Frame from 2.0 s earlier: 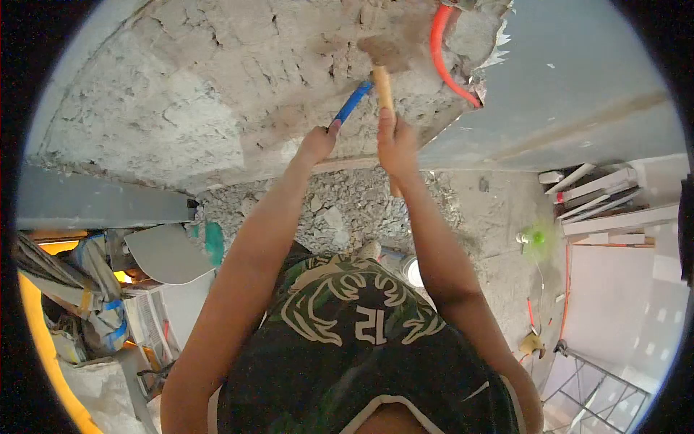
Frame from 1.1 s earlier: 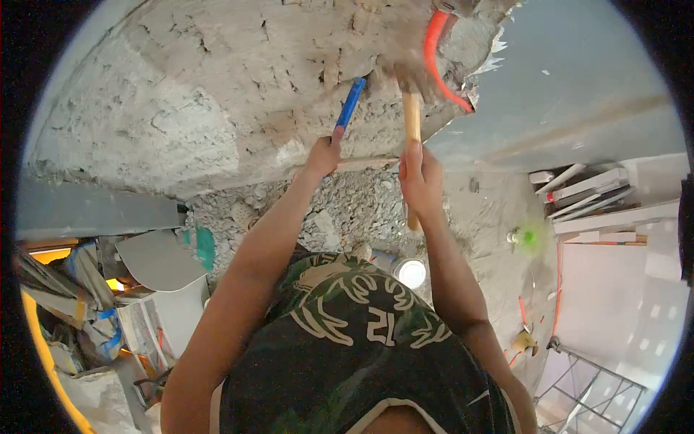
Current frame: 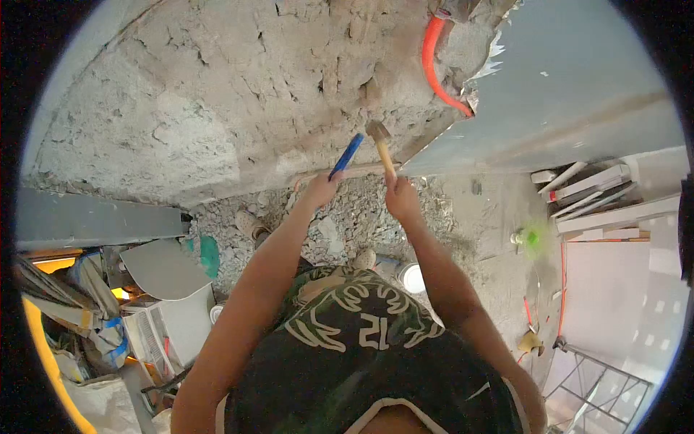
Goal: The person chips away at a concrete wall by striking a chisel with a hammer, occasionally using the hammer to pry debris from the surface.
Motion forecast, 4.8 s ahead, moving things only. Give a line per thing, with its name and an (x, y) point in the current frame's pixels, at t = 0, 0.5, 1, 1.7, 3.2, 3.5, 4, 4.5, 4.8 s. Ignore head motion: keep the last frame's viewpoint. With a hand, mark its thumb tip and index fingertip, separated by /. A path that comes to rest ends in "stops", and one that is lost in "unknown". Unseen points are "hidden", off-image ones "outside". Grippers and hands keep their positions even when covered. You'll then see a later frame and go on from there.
blue-handled chisel: (346, 157) (369, 157) (375, 126) (376, 123) (369, 140) (364, 132) (360, 125) stops
claw hammer with wooden handle: (386, 161) (429, 240) (507, 247) (478, 224) (402, 188) (475, 209) (389, 158) (409, 166) (443, 186)
left hand: (340, 167)/(328, 181) (352, 172)/(338, 167) (356, 139)/(341, 135) (357, 136)/(340, 135) (353, 150)/(334, 152) (348, 146)/(331, 152) stops
right hand: (388, 170)/(394, 182) (419, 242)/(422, 253) (491, 217)/(482, 218) (459, 191)/(451, 191) (385, 192)/(385, 196) (445, 186)/(444, 189) (376, 164)/(377, 171) (385, 164)/(386, 170) (404, 168)/(398, 174)

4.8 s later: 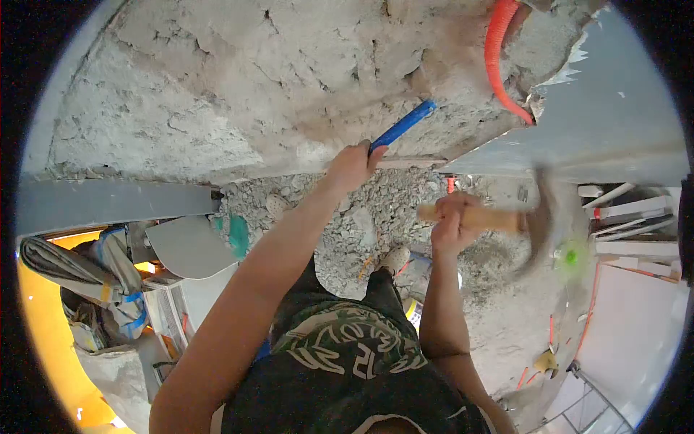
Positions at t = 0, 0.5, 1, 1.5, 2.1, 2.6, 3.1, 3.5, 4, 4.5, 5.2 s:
blue-handled chisel: (401, 127) (399, 129) (400, 127) (403, 124) (405, 123) (368, 186) (267, 217) (290, 248) (366, 156) (351, 43) (350, 34)
claw hammer with wooden handle: (493, 220) (496, 224) (507, 223) (484, 191) (537, 245) (439, 203) (446, 300) (453, 302) (455, 244) (502, 232) (633, 182)
left hand: (384, 146)/(367, 152) (382, 147)/(367, 154) (389, 146)/(374, 159) (392, 144)/(377, 161) (394, 144)/(381, 161) (362, 198)/(349, 206) (274, 233)/(267, 238) (296, 260)/(286, 270) (349, 185)/(334, 176) (319, 69)/(299, 81) (318, 58)/(295, 57)
right hand: (450, 190)/(442, 196) (452, 197)/(449, 201) (462, 202)/(462, 199) (446, 187)/(444, 191) (476, 195)/(472, 197) (424, 213)/(429, 219) (446, 312)/(452, 306) (447, 310)/(449, 308) (449, 256)/(456, 258) (494, 246)/(487, 255) (631, 211)/(593, 197)

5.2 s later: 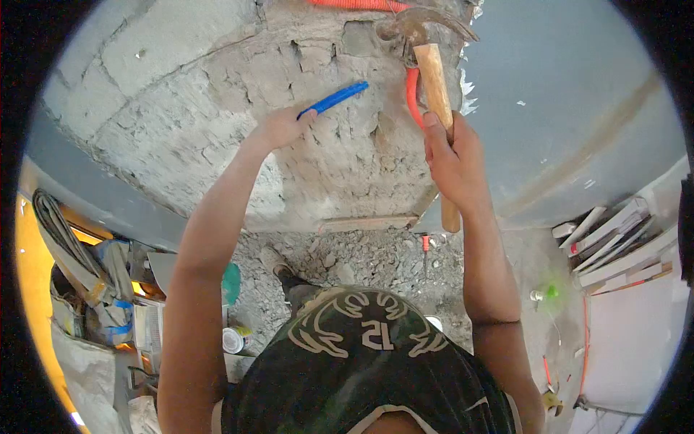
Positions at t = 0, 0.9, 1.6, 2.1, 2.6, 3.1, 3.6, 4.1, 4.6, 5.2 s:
blue-handled chisel: (332, 100) (344, 150) (313, 257) (383, 183) (382, 171) (382, 166) (386, 165) (387, 164) (379, 167) (371, 167)
claw hammer with wooden handle: (437, 109) (395, 127) (435, 320) (423, 284) (481, 254) (402, 204) (405, 203) (433, 212) (455, 237) (402, 196)
left hand: (316, 109)/(305, 111) (327, 158)/(314, 162) (306, 267)/(295, 266) (369, 196)/(360, 191) (369, 180)/(357, 179) (369, 176)/(356, 179) (374, 176)/(360, 183) (377, 175)/(362, 184) (368, 176)/(355, 185) (358, 177)/(346, 186)
right hand: (428, 113)/(433, 131) (397, 147)/(409, 148) (429, 326)/(432, 332) (416, 288)/(417, 297) (461, 240)/(458, 243) (385, 202)/(384, 207) (397, 197)/(394, 203) (412, 198)/(408, 200) (431, 203)/(428, 205) (389, 196)/(387, 202)

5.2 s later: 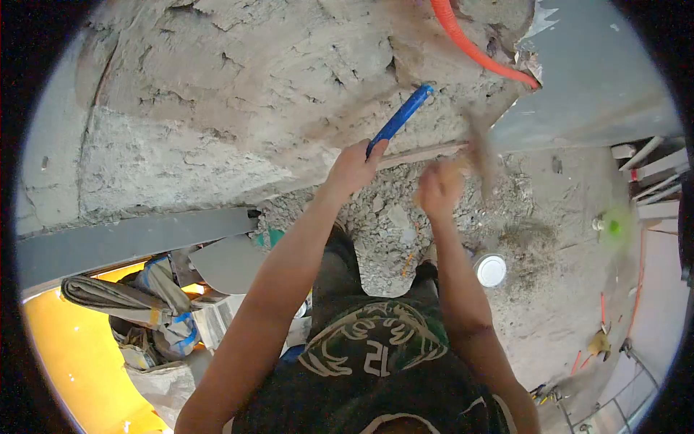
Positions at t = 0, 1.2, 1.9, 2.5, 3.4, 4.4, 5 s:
blue-handled chisel: (399, 118) (397, 119) (391, 128) (410, 131) (412, 118) stops
claw hammer with wooden handle: (454, 168) (467, 201) (461, 167) (463, 191) (539, 208) (505, 189) (527, 195)
left hand: (384, 140)/(371, 151) (381, 142)/(375, 145) (378, 148)/(370, 145) (392, 156)/(382, 144) (397, 143)/(377, 146) stops
right hand: (435, 173)/(434, 178) (444, 188)/(449, 191) (447, 173)/(450, 182) (449, 196)/(456, 212) (507, 171)/(496, 178) (474, 179)/(471, 184) (485, 170)/(482, 176)

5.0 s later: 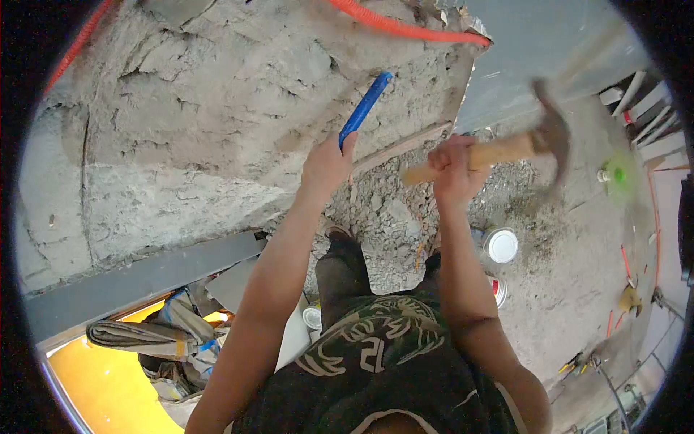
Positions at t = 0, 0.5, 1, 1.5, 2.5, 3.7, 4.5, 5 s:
blue-handled chisel: (363, 109) (363, 112) (360, 144) (368, 111) (369, 102) (370, 102) (385, 116) (388, 99)
claw hammer with wooden handle: (493, 153) (450, 192) (481, 265) (478, 204) (459, 148) (510, 151) (514, 151) (468, 155)
left hand: (353, 133)/(340, 142) (352, 138)/(343, 145) (343, 165)/(330, 164) (344, 138)/(330, 137) (341, 138)/(331, 140) (343, 145)/(341, 146) (358, 148)/(349, 144) (358, 136)/(350, 137)
right hand: (441, 139)/(440, 145) (443, 200)/(448, 204) (484, 278)/(492, 278) (474, 222)/(483, 221) (435, 153)/(438, 161) (453, 136)/(451, 140) (469, 142)/(474, 150) (427, 147)/(431, 151)

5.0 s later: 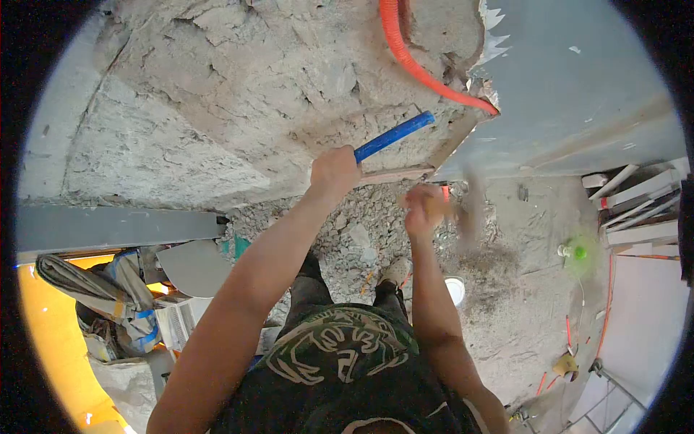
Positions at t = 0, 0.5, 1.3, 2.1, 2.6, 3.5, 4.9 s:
claw hammer with wooden handle: (445, 206) (451, 215) (447, 198) (482, 224) (426, 179) (515, 275) (449, 183)
left hand: (355, 161)/(347, 159) (357, 162)/(348, 161) (356, 162)/(347, 160) (357, 166)/(349, 165) (359, 162)/(348, 157) (386, 154)/(366, 151) (386, 153)/(371, 162)
right hand: (412, 189)/(413, 194) (423, 188)/(422, 193) (431, 191)/(432, 199) (450, 193)/(450, 201) (409, 186)/(411, 192) (498, 233)/(481, 242) (433, 186)/(433, 190)

